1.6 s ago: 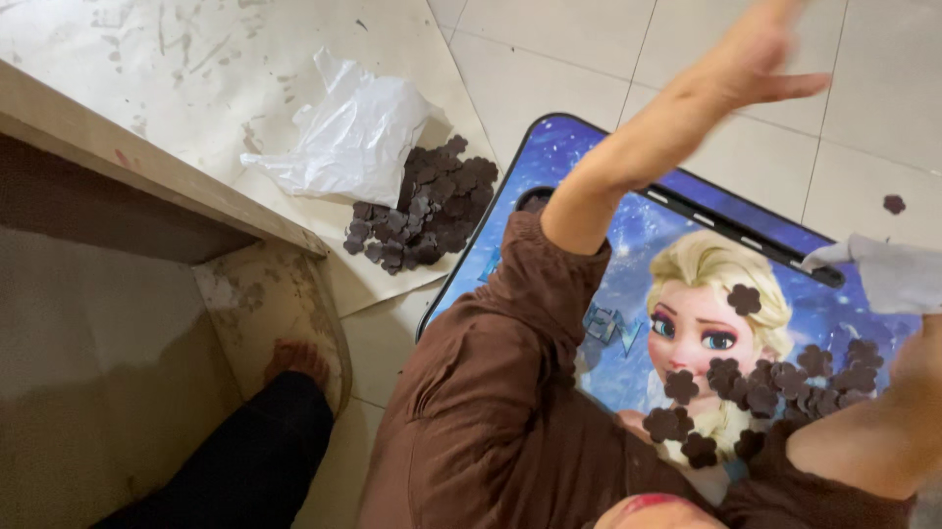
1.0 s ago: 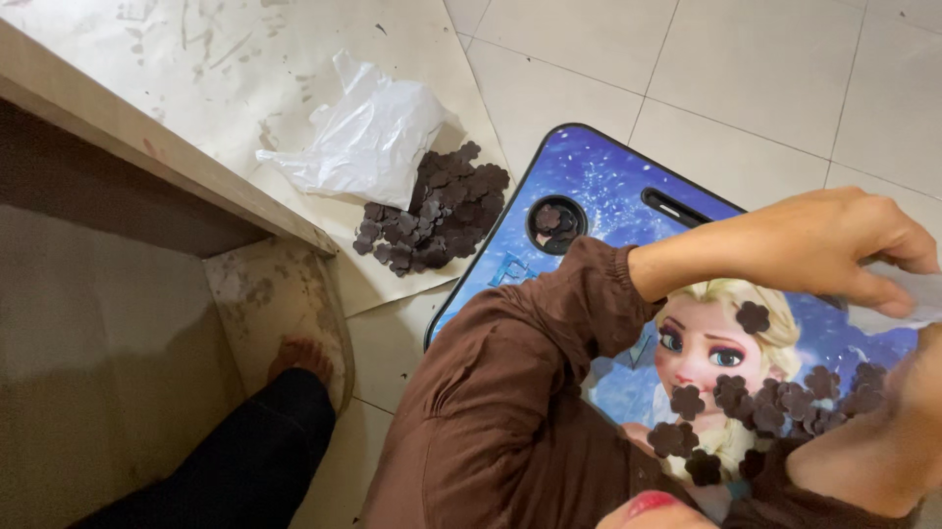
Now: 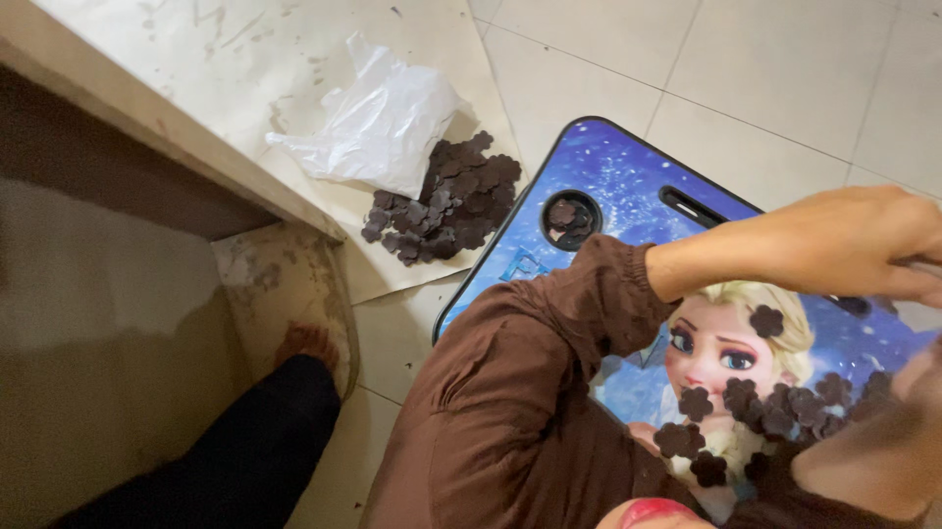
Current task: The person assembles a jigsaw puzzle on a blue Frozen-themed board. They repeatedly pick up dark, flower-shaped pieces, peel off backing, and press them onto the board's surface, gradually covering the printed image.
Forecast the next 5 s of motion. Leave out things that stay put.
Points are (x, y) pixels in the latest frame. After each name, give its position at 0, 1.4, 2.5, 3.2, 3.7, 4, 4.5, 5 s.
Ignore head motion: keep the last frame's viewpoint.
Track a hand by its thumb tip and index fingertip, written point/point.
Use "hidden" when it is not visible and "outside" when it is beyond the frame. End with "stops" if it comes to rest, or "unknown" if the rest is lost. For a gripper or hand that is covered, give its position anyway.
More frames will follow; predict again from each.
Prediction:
small light grey cloth: (921, 306) outside (920, 278) (930, 275) outside outside (939, 294) outside
left hand: (940, 303)/(927, 290) outside (928, 294)/(918, 286) (938, 287)/(914, 276) (931, 294)/outside (927, 292)/outside (927, 297)/(938, 288) outside
right hand: (910, 320)/(924, 312) outside (925, 302)/outside outside (923, 319)/outside (917, 306)/outside outside (941, 308)/outside

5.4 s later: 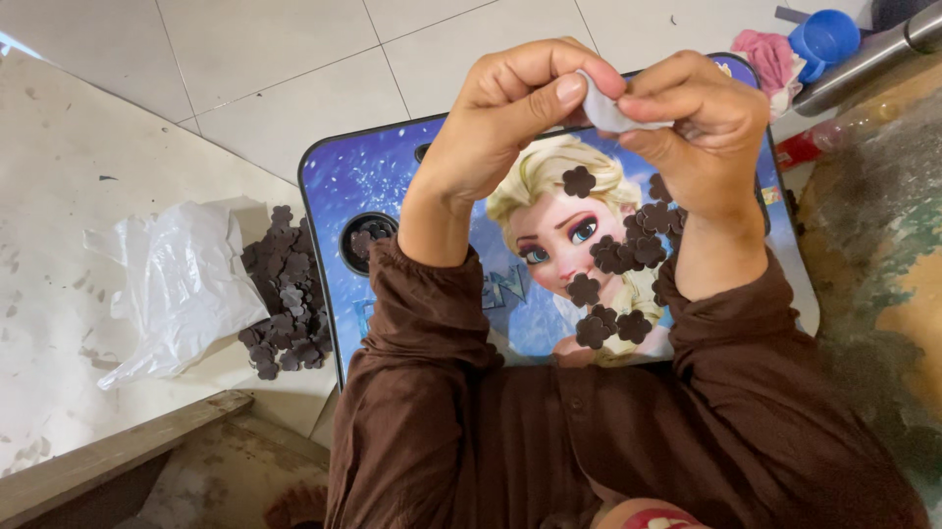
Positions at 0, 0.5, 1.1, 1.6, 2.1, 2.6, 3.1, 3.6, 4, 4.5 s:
small light grey cloth: (611, 110) (628, 162) (624, 92) (608, 79) (625, 94) (669, 119) (601, 150) (662, 114) (690, 128) (582, 185)
left hand: (581, 83)/(608, 91) (609, 151)/(625, 99) (616, 111)/(624, 71) (607, 100)/(608, 55) (616, 83)/(602, 89) (616, 186)/(614, 145) (594, 165)/(597, 147) (596, 185)/(598, 151) (589, 219)/(585, 193) (587, 233)/(582, 197)
right hand: (618, 134)/(633, 108) (632, 162)/(633, 128) (625, 102)/(646, 91) (619, 92)/(642, 61) (610, 106)/(631, 86) (682, 112)/(686, 102) (607, 157)/(611, 147) (664, 120)/(668, 113) (671, 132)/(677, 122) (579, 187)/(584, 179)

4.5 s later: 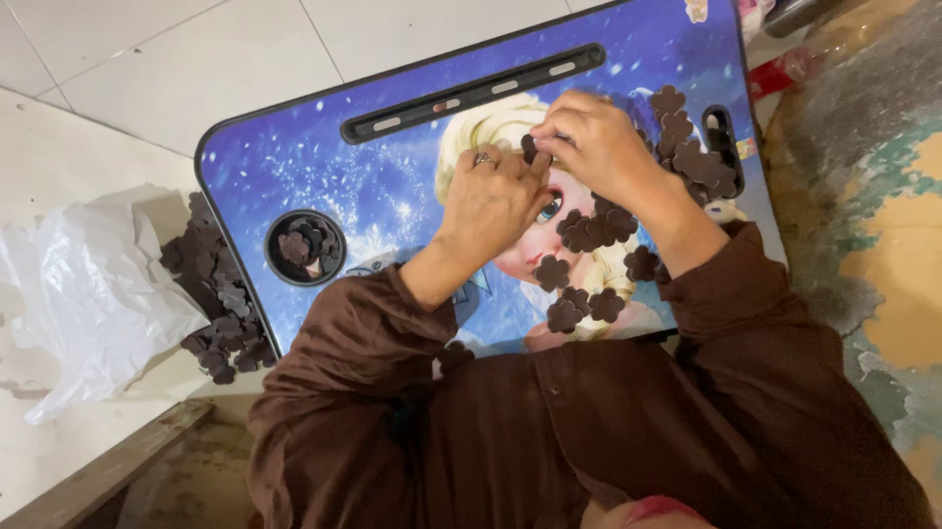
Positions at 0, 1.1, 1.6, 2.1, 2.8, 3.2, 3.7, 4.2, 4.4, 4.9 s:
small light grey cloth: (542, 141) (521, 150) (546, 136) (559, 138) (549, 150) (536, 154) (529, 152) (551, 163) (578, 150) (581, 107)
left hand: (550, 195)/(542, 156) (556, 202)/(541, 164) (554, 201)/(545, 157) (545, 185)/(545, 157) (533, 168)/(535, 143) (515, 150)/(534, 143) (513, 149)/(535, 142) (518, 150)/(536, 144) (534, 165)/(536, 146) (534, 162)/(541, 154)
right hand: (538, 144)/(544, 135) (524, 140)/(530, 133) (547, 143)/(557, 135) (559, 136)/(567, 127) (546, 156)/(558, 147) (540, 162)/(550, 156) (534, 166)/(543, 161) (553, 172)/(560, 163) (570, 154)/(575, 147) (572, 117)/(577, 106)

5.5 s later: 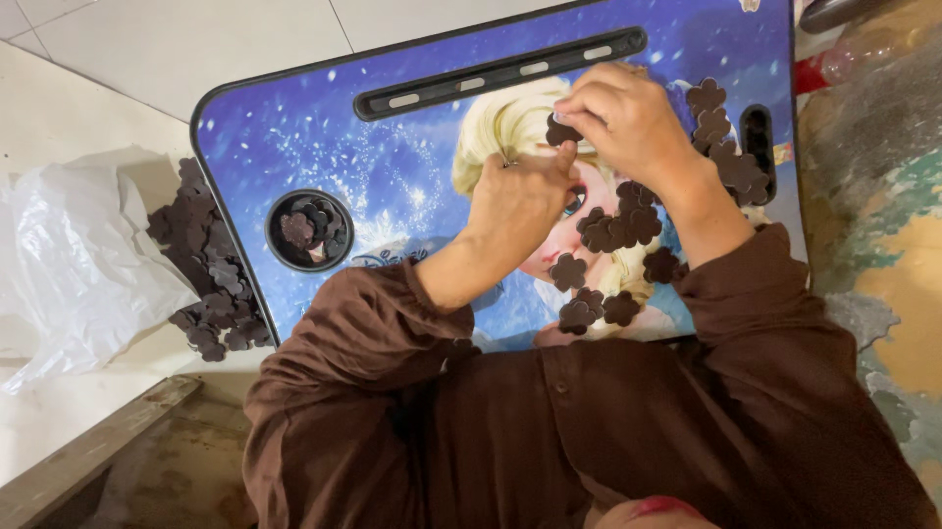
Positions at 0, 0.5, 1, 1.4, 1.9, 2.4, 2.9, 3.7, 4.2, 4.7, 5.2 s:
small light grey cloth: (561, 118) (552, 130) (549, 133) (556, 118) (575, 134) (582, 128) (616, 84) (561, 138) (567, 146) (569, 149) (561, 137)
dark brown flower-shaped piece: (564, 129) (560, 137) (558, 136) (560, 133) (564, 127) (563, 130) (566, 125) (551, 154) stops
left hand: (567, 188)/(569, 140) (561, 181)/(555, 162) (568, 183)/(569, 139) (567, 176)/(566, 145) (568, 182)/(568, 140) (572, 192)/(568, 139) (562, 145)/(557, 140) (542, 131)/(534, 132) (546, 128)/(538, 128) stops
right hand: (561, 123)/(568, 119) (551, 128)/(556, 124) (550, 123)/(560, 119) (553, 117)/(564, 113) (582, 133)/(588, 122) (588, 116)/(599, 115) (614, 84)/(625, 77) (563, 146)/(572, 134) (567, 146)/(575, 136) (566, 157)/(575, 148) (564, 136)/(575, 127)

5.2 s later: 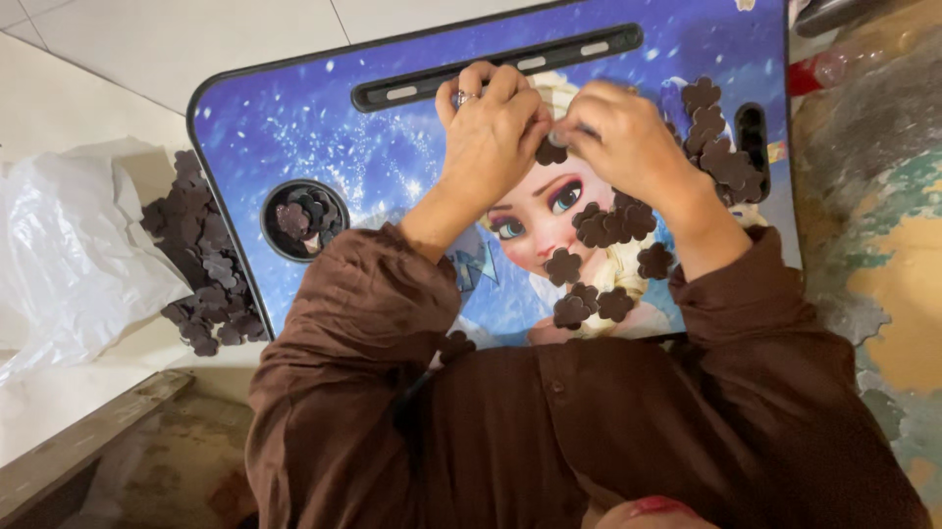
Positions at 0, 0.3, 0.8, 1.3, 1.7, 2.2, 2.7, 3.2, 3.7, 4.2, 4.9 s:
small light grey cloth: (558, 134) (555, 138) (643, 61) (682, 48) (555, 113) (558, 135) (552, 151) (576, 123) (565, 119) (561, 108) (549, 111)
dark brown flower-shaped piece: (551, 148) (549, 151) (549, 137) (552, 125) (551, 130) (552, 125) (549, 125) (558, 128) (556, 129) stops
left hand: (544, 122)/(537, 119) (544, 123)/(537, 120) (530, 118)/(536, 110) (553, 152)/(544, 130) (542, 131)/(538, 132) (543, 135)/(540, 134) (543, 133)/(540, 133) (545, 138)/(541, 137) (553, 147)/(544, 138) (546, 142)/(545, 145) (555, 202)/(551, 134)
right hand: (561, 133)/(572, 125) (561, 141)/(570, 131) (638, 57)/(652, 53) (672, 40)/(683, 40) (563, 124)/(569, 111) (562, 137)/(569, 126) (553, 145)/(565, 139) (573, 135)/(578, 127) (572, 114)/(580, 109) (563, 116)/(568, 105) (553, 113)/(555, 107)

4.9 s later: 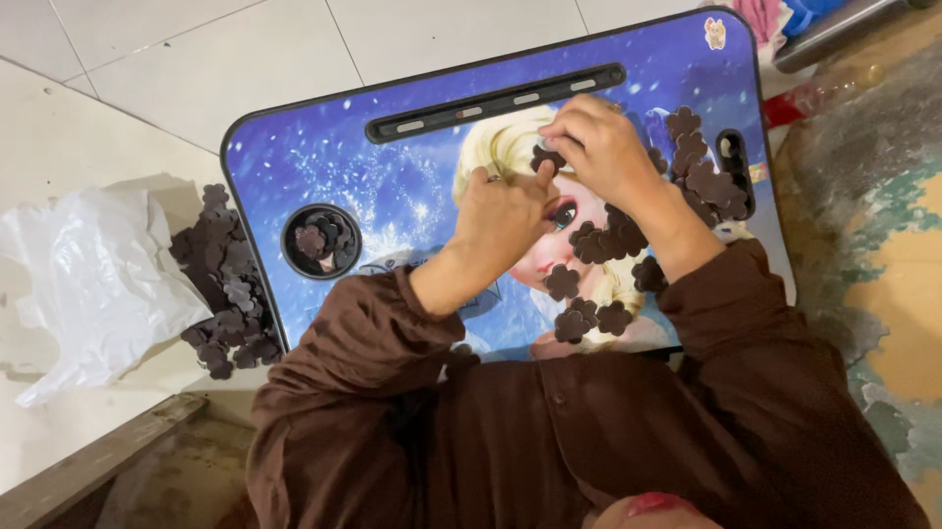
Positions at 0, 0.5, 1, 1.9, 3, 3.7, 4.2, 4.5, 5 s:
small light grey cloth: (546, 143) (541, 151) (540, 136) (542, 124) (568, 119) (580, 106) (551, 145) (556, 173) (557, 224)
left hand: (555, 226)/(548, 163) (553, 218)/(551, 157) (550, 225)/(548, 160) (553, 223)/(548, 166) (548, 192)/(542, 164) (538, 166)/(543, 157) (539, 172)/(538, 161) (534, 162)/(541, 156) (533, 157)/(546, 154)
right hand: (549, 144)/(551, 138) (544, 147)/(549, 142) (540, 142)/(547, 137) (540, 136)/(553, 134) (567, 122)/(578, 118) (579, 109)/(587, 101) (559, 151)/(566, 145) (561, 177)/(571, 173) (558, 218)/(561, 215)

